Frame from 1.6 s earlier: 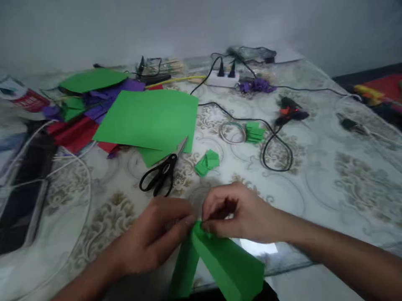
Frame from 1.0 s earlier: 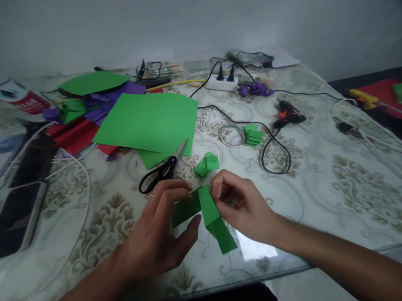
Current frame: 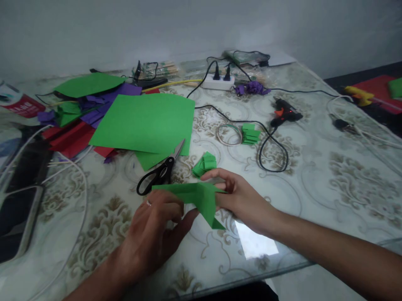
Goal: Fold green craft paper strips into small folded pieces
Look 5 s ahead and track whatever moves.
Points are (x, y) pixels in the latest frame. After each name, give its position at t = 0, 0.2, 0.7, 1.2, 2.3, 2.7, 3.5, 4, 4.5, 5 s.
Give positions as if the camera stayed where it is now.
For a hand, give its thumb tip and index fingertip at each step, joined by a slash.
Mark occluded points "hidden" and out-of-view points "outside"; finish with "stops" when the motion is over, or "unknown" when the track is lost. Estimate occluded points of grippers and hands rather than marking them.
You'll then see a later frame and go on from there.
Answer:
long creased green paper strip: (200, 197) (191, 192) (186, 186) (189, 197) (185, 192) (188, 196) (194, 197) (191, 186) (189, 184) (185, 186)
left hand: (187, 210)/(180, 223) (197, 212)/(190, 218) (186, 201)/(186, 208) (183, 203)/(178, 220) (188, 202)/(184, 217) (193, 205)/(182, 219) (192, 210)/(189, 219) (187, 199)/(184, 216) (190, 198)/(184, 220) (182, 200)/(183, 198)
right hand: (202, 199)/(203, 181) (200, 203)/(195, 189) (194, 205)/(199, 198) (194, 223)/(189, 198) (193, 211)/(195, 176) (193, 213)/(195, 178) (196, 208)/(197, 183) (196, 203)/(197, 191) (199, 202)/(197, 201) (201, 196)/(202, 183)

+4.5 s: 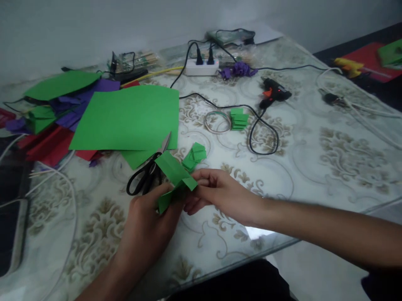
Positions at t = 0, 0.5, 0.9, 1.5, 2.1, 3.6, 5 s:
long creased green paper strip: (176, 177) (172, 180) (182, 170) (185, 192) (188, 209) (184, 216) (196, 213)
left hand: (179, 192)/(175, 215) (171, 195)/(171, 192) (180, 197)/(176, 186) (174, 201)/(174, 201) (187, 229)/(180, 201) (193, 223)/(189, 200) (176, 218)/(191, 189)
right hand: (188, 194)/(185, 193) (188, 188)/(190, 175) (193, 192)/(192, 186) (195, 184)/(193, 143) (197, 199)/(185, 196) (196, 210)/(187, 201) (196, 197)/(189, 197)

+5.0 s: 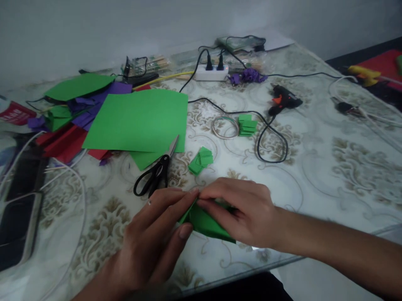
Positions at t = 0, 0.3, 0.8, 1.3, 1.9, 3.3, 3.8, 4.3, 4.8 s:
long creased green paper strip: (203, 220) (205, 221) (205, 220) (205, 221) (207, 225) (211, 248) (214, 258) stops
left hand: (182, 223)/(199, 195) (182, 219)/(198, 195) (180, 216)/(194, 199) (177, 214)/(188, 200) (178, 217)/(197, 204) (174, 232)/(189, 229) (176, 233)/(189, 234) (171, 233)/(185, 225) (176, 229)/(184, 226)
right hand: (204, 203)/(197, 202) (200, 200)/(197, 201) (200, 198)/(197, 195) (199, 199)/(195, 198) (201, 201)/(194, 201) (199, 223)/(194, 225) (197, 232)/(194, 232) (196, 229)/(195, 231) (195, 226)/(196, 226)

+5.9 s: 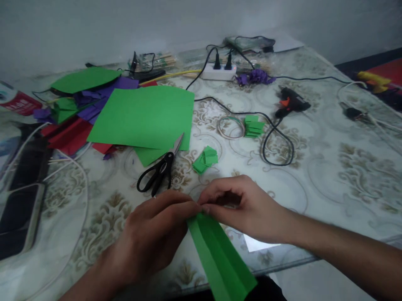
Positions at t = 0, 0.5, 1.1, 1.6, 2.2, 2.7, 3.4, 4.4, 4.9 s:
long creased green paper strip: (214, 247) (206, 244) (220, 242) (216, 251) (206, 248) (205, 229) (201, 238) (198, 200) (196, 201)
left hand: (181, 214)/(201, 210) (179, 211)/(202, 210) (181, 223)/(198, 218) (185, 225)/(188, 223) (179, 220)/(190, 225) (179, 219)/(186, 221) (177, 218)/(191, 215) (194, 196)/(192, 205) (192, 198)/(192, 210)
right hand: (200, 210)/(199, 210) (204, 219)/(201, 206) (205, 214)/(205, 206) (216, 212)/(195, 227) (208, 221)/(199, 227) (207, 215)/(203, 218) (214, 211)/(200, 207) (195, 198)/(214, 210) (194, 197)/(217, 212)

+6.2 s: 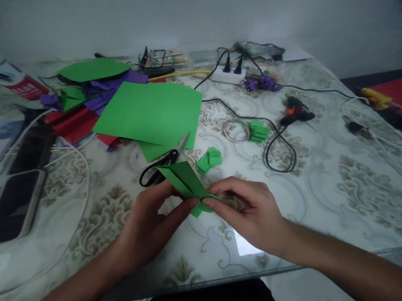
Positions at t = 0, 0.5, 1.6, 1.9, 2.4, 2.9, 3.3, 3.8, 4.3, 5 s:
long creased green paper strip: (192, 187) (193, 189) (193, 199) (195, 198) (196, 204) (200, 201) (200, 200) (203, 191) (210, 192) (207, 195)
left hand: (195, 200)/(196, 196) (195, 203)/(197, 202) (197, 199)/(203, 192) (199, 199)/(207, 191) (199, 198)/(197, 204) (197, 194)/(190, 211) (197, 195)/(187, 214) (194, 194)/(192, 201) (195, 202)/(198, 207) (195, 199)/(195, 208)
right hand: (206, 200)/(207, 199) (209, 200)/(208, 203) (205, 205)/(206, 207) (205, 206)/(209, 208) (199, 209)/(205, 210) (198, 203)/(219, 214) (198, 204)/(216, 214) (200, 198)/(212, 205) (201, 204)/(207, 204) (200, 201)/(209, 209)

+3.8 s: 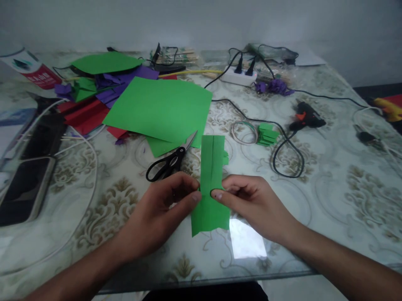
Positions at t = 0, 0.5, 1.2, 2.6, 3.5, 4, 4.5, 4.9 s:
long creased green paper strip: (211, 189) (218, 191) (214, 194) (202, 192) (196, 193) (207, 194) (210, 216) (209, 205)
left hand: (202, 191)/(199, 198) (203, 200)/(205, 205) (202, 197)/(202, 206) (200, 193)/(194, 205) (203, 195)/(206, 192) (203, 194)/(196, 209) (192, 193)/(200, 198) (191, 193)/(202, 202)
right hand: (209, 196)/(219, 204) (210, 202)/(215, 202) (208, 199)/(216, 208) (209, 197)/(211, 206) (209, 204)/(211, 200) (208, 201)/(217, 203) (219, 188)/(220, 179) (213, 208)/(211, 191)

